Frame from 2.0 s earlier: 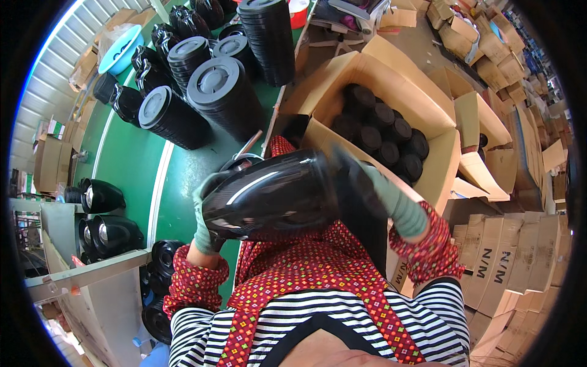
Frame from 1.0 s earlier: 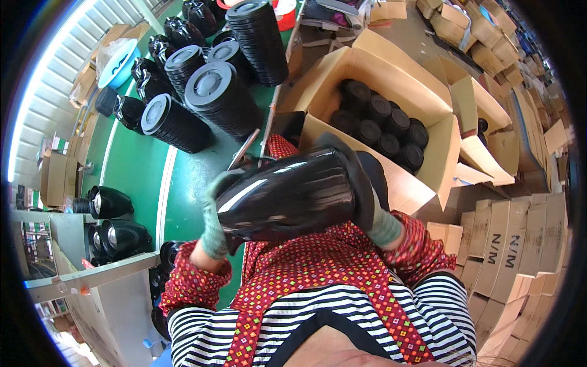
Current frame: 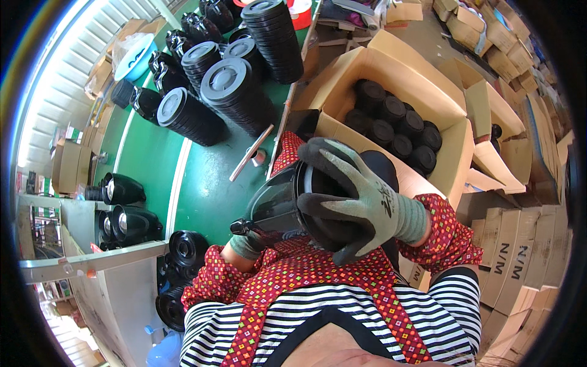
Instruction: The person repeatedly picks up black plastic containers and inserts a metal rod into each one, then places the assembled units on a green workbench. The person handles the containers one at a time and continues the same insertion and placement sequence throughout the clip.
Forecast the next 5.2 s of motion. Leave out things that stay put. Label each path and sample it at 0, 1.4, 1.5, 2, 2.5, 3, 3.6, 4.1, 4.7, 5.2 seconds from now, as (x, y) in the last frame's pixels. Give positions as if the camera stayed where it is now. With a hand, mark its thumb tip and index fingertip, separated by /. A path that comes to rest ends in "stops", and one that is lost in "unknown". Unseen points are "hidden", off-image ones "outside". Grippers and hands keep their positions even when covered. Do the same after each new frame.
black plastic jug: (284, 206) (333, 165) stops
metal T-handle wrench: (252, 153) (316, 150) (322, 144) (327, 145) (328, 140) (322, 158) (339, 148) (332, 159) (336, 150) (321, 154)
round black base cap: (326, 204) (337, 156) stops
left hand: (299, 209)/(307, 186) (309, 179)/(309, 139) (313, 173)/(318, 122) (374, 187)/(377, 161) (347, 157)/(342, 127) (302, 166)/(304, 153) (324, 168)/(333, 148) (393, 177)/(392, 158) (341, 174)/(345, 169) (316, 147)/(318, 116)
right hand: (333, 263)/(299, 202) (321, 138)/(309, 125) (319, 140)/(309, 130) (323, 158)/(314, 144) (333, 171)/(319, 143) (335, 171)/(328, 137) (322, 118)/(316, 127) (305, 144)/(292, 136) (345, 174)/(333, 150) (339, 153)/(339, 128)

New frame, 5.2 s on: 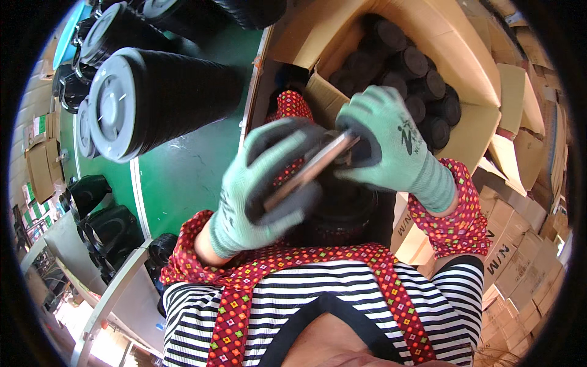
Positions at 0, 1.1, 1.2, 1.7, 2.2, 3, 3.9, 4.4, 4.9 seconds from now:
black plastic jug: (335, 218) (168, 231) (118, 238) (87, 126) (84, 122) stops
black plastic jug: (89, 194) (89, 194) (89, 194) (89, 194) (83, 183) (174, 265) (185, 267) (192, 268) (257, 239)
metal T-handle wrench: (314, 169) (209, 171) (200, 172) stops
round black base cap: (115, 106) (115, 106) (115, 106) (115, 106) (115, 106) (115, 106) (146, 67) (206, 277) (309, 290)
left hand: (306, 185)/(313, 131) (191, 252)/(179, 225) (140, 231)/(143, 217) (101, 103)/(106, 111) (90, 164)/(80, 177) (206, 280)/(190, 277) unknown
right hand: (340, 167)/(347, 128) (250, 151)/(235, 152) (233, 160)/(229, 150) (251, 171)/(247, 160) (249, 174)/(244, 164) (190, 250)/(183, 204) (160, 94)/(128, 44) (243, 279)/(194, 209) (308, 289)/(312, 216)

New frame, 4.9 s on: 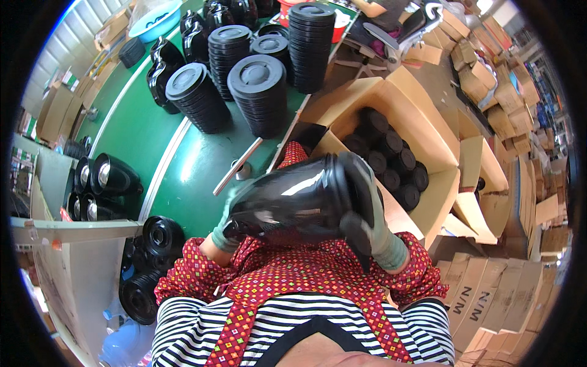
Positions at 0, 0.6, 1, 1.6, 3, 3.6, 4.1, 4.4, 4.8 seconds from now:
black plastic jug: (289, 202) (314, 208) (323, 210) (311, 212) (342, 197) (329, 222) (346, 195) stops
metal T-handle wrench: (238, 166) (238, 166) (238, 166) (238, 166) (238, 166) (237, 165) (348, 146) stops
round black base cap: (347, 195) (371, 207) (379, 211) (362, 216) (378, 169) (327, 196) (345, 190) stops
left hand: (268, 200)/(274, 179) (266, 202)/(256, 167) (273, 206)/(270, 173) (261, 194)/(276, 178) (307, 224)/(304, 198) (227, 185)/(221, 163) (322, 181)/(327, 149) (358, 175)/(363, 171) (362, 203)/(375, 187)
right hand: (335, 226)/(343, 162) (365, 185)/(350, 157) (351, 211)/(359, 165) (356, 228)/(355, 174) (380, 163)/(366, 147) (336, 177)/(322, 171) (332, 164)/(325, 150) (330, 174)/(325, 159) (338, 178)/(335, 165)

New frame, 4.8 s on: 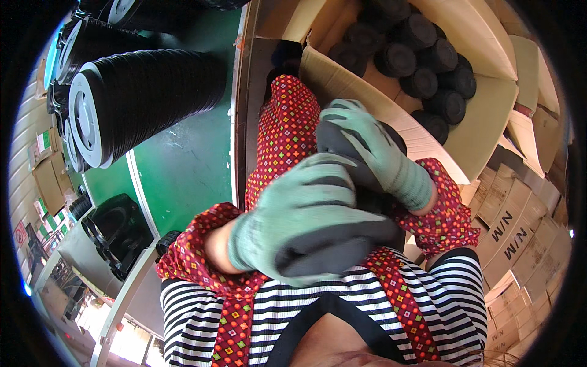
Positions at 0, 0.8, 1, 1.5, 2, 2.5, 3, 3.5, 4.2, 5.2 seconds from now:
black plastic jug: (325, 239) (325, 239) (325, 239) (325, 239) (325, 239) (325, 239) (325, 239) (303, 232) (172, 259) (77, 110)
metal T-handle wrench: (300, 189) (320, 160) (339, 167) (370, 169) (332, 151) (339, 135) (299, 146) (203, 145) (182, 179) (182, 179)
round black base cap: (339, 183) (339, 183) (339, 183) (339, 183) (339, 183) (339, 183) (339, 183) (326, 165) hidden hidden
left hand: (348, 262)/(381, 222) (305, 136)/(304, 126) (308, 132)/(317, 110) (320, 189)/(330, 167) (414, 215)/(420, 181) (319, 300)/(339, 274) (303, 165)/(294, 103) (191, 167)/(201, 154) (220, 260)/(197, 237) (88, 104)/(92, 104)
right hand: (330, 146)/(322, 124) (348, 210)/(345, 129) (360, 195)/(352, 131) (284, 139)/(250, 129) (293, 169)/(260, 148) (355, 194)/(339, 142) (345, 160)/(347, 111) (352, 208)/(341, 136) (228, 169)/(221, 143) (240, 169)/(224, 157)

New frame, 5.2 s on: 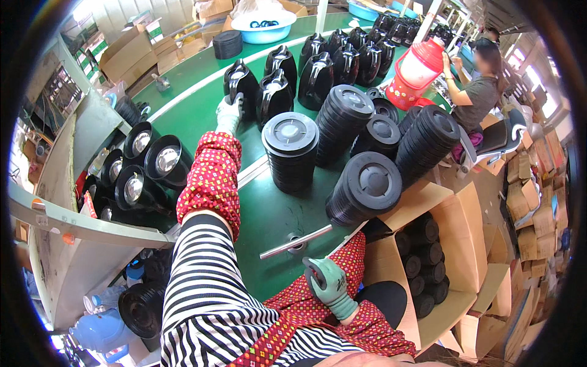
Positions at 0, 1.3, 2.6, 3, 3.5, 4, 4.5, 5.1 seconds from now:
black plastic jug: (240, 87) (253, 90) stops
black plastic jug: (169, 162) (323, 318) (305, 288) (331, 315) (367, 315) (353, 321) (356, 330) (363, 343)
round black base cap: (374, 180) (374, 180) (370, 264) (380, 328) (414, 317) (406, 339) (391, 330) (397, 343)
left hand: (240, 94)/(238, 98) (282, 332)/(303, 318) (294, 272)/(315, 266) (326, 278)/(342, 281) (326, 297)/(323, 267) (320, 305)/(321, 269) (331, 309)/(346, 292) (340, 326)/(354, 307)
right hand: (308, 275)/(308, 260) (339, 300)/(328, 271) (354, 293)/(382, 234) (358, 355)/(389, 299) (429, 314)/(418, 277) (388, 346)/(414, 305) (407, 299)/(378, 286) (411, 313)/(385, 297)

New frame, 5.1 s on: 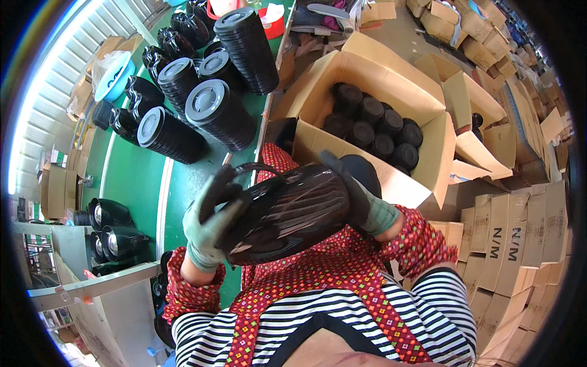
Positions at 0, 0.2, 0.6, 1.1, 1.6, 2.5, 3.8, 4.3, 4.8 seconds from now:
black plastic jug: (286, 214) (280, 207) (274, 202) (268, 204) (298, 182) (318, 215) hidden (329, 143) (329, 143)
metal T-handle wrench: (226, 163) (226, 163) (226, 163) (226, 163) (226, 163) (226, 163) (312, 137) (315, 123) (317, 145)
round black base cap: (350, 195) (346, 197) (340, 185) (317, 191) (357, 174) (315, 177) (296, 190) stops
left hand: (259, 215)/(238, 187) (247, 213)/(239, 184) (250, 204)/(240, 181) (281, 206)/(283, 173) (263, 191)/(254, 166) (250, 219)/(231, 188) (372, 182)/(370, 166) (310, 150)/(315, 136) (297, 178)/(298, 156)
right hand: (330, 157)/(297, 164) (348, 183)/(323, 140) (344, 166)/(311, 146) (314, 236)/(300, 168) (321, 178)/(320, 155) (304, 178)/(313, 172) (306, 170)/(293, 156) (323, 180)/(312, 154) (319, 184)/(314, 147)

